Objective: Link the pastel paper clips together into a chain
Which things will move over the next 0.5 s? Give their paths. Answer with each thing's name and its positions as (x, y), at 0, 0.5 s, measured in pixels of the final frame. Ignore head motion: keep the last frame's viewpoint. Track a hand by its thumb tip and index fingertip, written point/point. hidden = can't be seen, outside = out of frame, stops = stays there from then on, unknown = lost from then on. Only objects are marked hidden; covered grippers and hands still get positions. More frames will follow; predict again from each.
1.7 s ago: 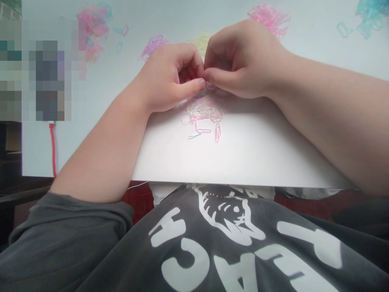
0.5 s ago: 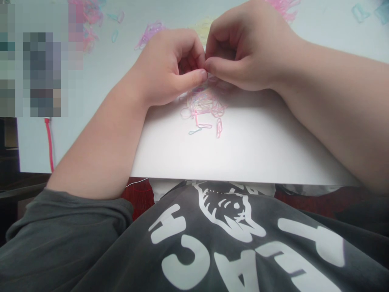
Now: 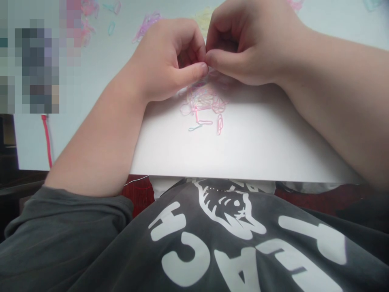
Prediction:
right hand: (216, 61)/(218, 62) (216, 58)/(210, 59)

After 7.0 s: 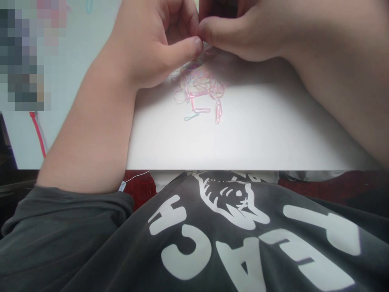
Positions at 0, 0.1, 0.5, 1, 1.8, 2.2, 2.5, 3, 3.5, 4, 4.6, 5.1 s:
left hand: (199, 43)/(197, 42) (198, 46)/(196, 43) (192, 51)/(196, 43) (193, 51)/(195, 45) (194, 54)/(197, 45) (192, 51)/(194, 48) (194, 44)/(194, 49) (191, 48)/(191, 52) stops

